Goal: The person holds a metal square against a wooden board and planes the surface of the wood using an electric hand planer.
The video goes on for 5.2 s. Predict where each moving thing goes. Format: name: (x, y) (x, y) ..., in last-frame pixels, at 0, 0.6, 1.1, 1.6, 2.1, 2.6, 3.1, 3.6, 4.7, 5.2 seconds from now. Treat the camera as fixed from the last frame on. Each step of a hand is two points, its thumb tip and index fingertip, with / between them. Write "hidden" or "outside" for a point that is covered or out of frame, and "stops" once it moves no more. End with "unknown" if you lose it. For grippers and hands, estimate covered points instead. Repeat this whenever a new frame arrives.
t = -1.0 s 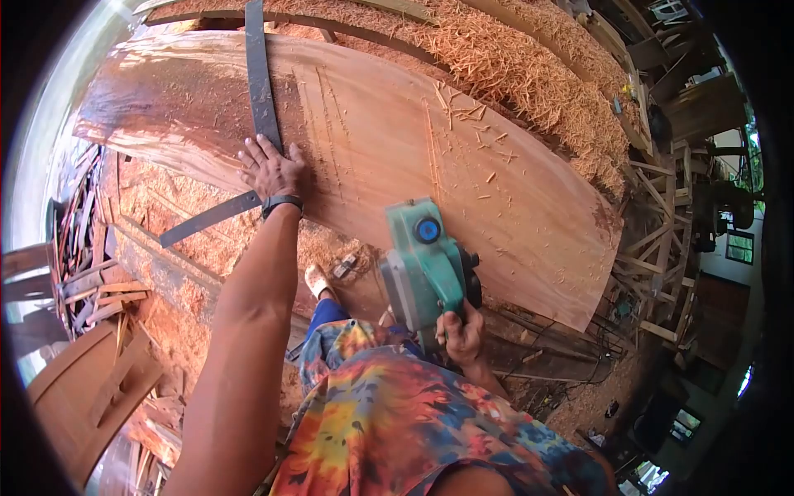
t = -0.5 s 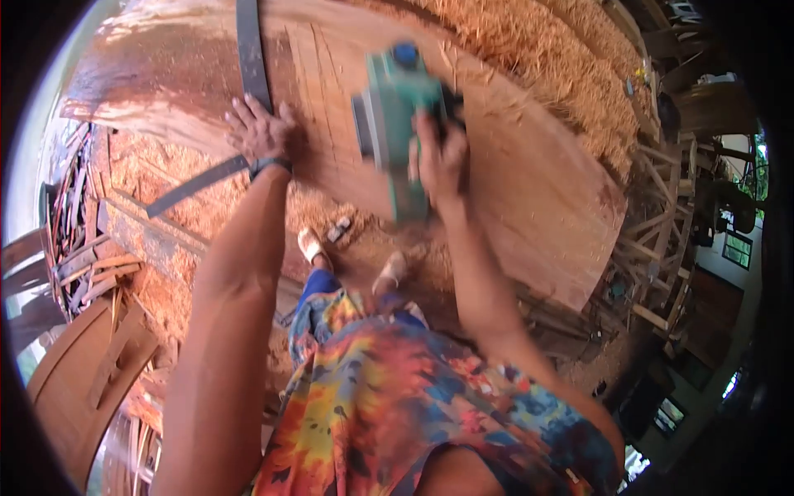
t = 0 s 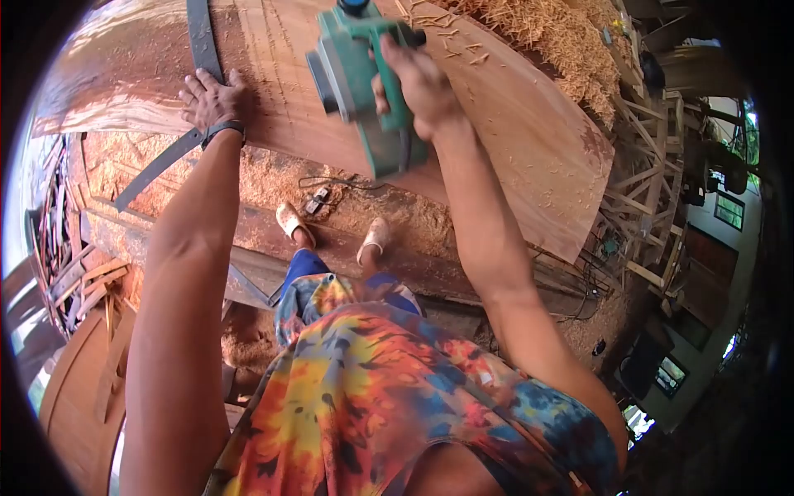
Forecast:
green electric hand planer: (367, 77) (403, 216) (390, 185) (361, 109) (329, 19) (333, 76) (386, 201) (349, 129) (436, 152) (460, 152)
right hand: (385, 41)/(371, 62) (429, 250)/(412, 255) (422, 211)/(400, 214) (390, 106)/(377, 128) outside/(335, 5) (338, 46)/(341, 66) (415, 247)/(405, 239) (357, 140)/(367, 159) (478, 162)/(453, 167) (494, 173)/(473, 177)

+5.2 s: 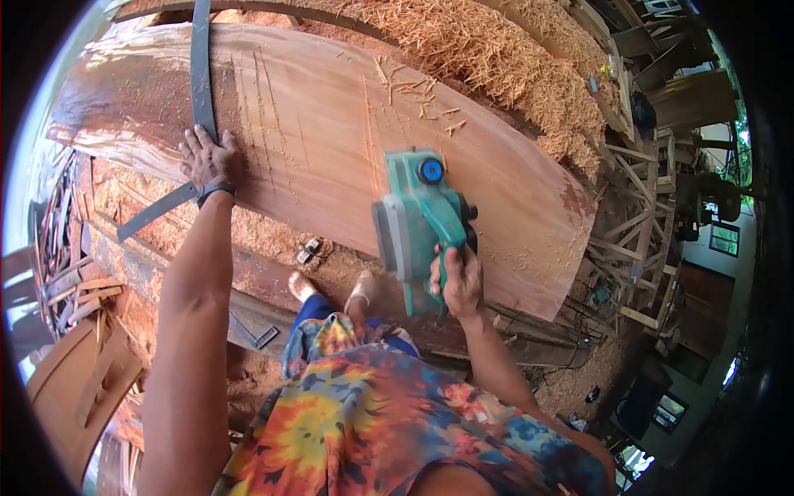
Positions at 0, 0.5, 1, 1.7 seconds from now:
green electric hand planer: (423, 227) (380, 84) (429, 262) (382, 101)
right hand: (452, 248)/(436, 249) (400, 33)/(385, 52) (450, 292)/(433, 281) (392, 62)/(385, 95)

